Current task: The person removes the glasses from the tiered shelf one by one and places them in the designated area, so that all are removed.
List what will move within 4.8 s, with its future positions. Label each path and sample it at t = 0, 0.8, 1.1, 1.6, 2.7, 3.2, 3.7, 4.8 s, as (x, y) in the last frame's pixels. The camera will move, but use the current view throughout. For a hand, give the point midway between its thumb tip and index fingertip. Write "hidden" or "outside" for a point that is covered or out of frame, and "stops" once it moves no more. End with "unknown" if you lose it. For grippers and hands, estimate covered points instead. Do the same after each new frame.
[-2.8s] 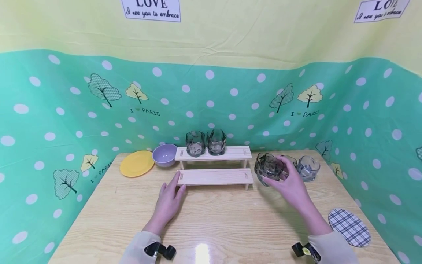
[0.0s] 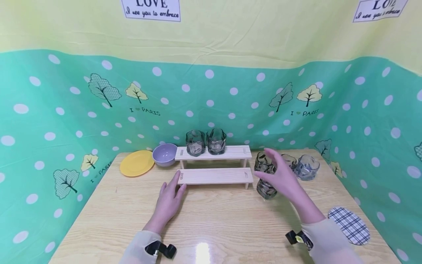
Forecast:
smoky gray faceted glass: (216, 142) (216, 142) (216, 142) (216, 141) (217, 141) (217, 142) (219, 145) (231, 151)
right hand: (259, 160) (227, 142) (221, 138) (216, 136) (213, 137) (213, 137) (214, 140) (227, 148)

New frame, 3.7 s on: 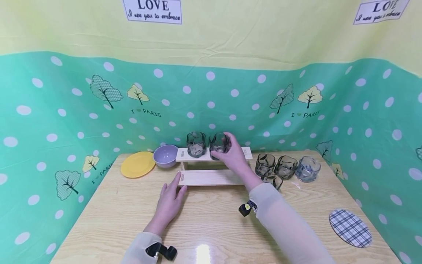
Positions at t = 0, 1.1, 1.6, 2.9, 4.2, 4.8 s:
smoky gray faceted glass: (220, 146) (232, 152) (254, 158) (302, 174) (295, 185) (294, 186)
right hand: (215, 141) (228, 149) (251, 153) (302, 169) (296, 182) (294, 182)

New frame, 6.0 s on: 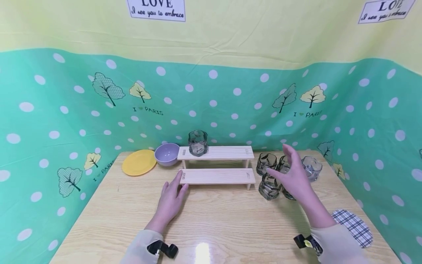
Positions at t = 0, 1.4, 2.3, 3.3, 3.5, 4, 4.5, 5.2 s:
smoky gray faceted glass: (198, 143) (198, 143) (199, 143) (199, 143) (199, 144) (199, 145) (200, 146) (214, 147)
right hand: (275, 156) (210, 145) (198, 140) stops

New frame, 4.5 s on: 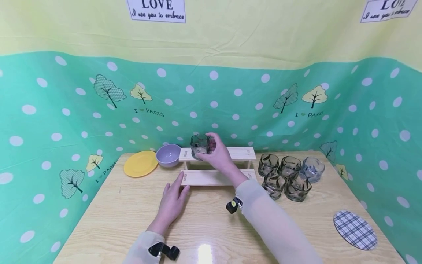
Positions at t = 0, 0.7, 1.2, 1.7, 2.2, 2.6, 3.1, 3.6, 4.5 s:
smoky gray faceted glass: (201, 147) (215, 148) (232, 152) (256, 158) (283, 160) (306, 165) (324, 172) (328, 182) (322, 190)
right hand: (198, 144) (213, 146) (230, 151) (254, 155) (283, 157) (307, 162) (328, 168) (335, 179) (325, 187)

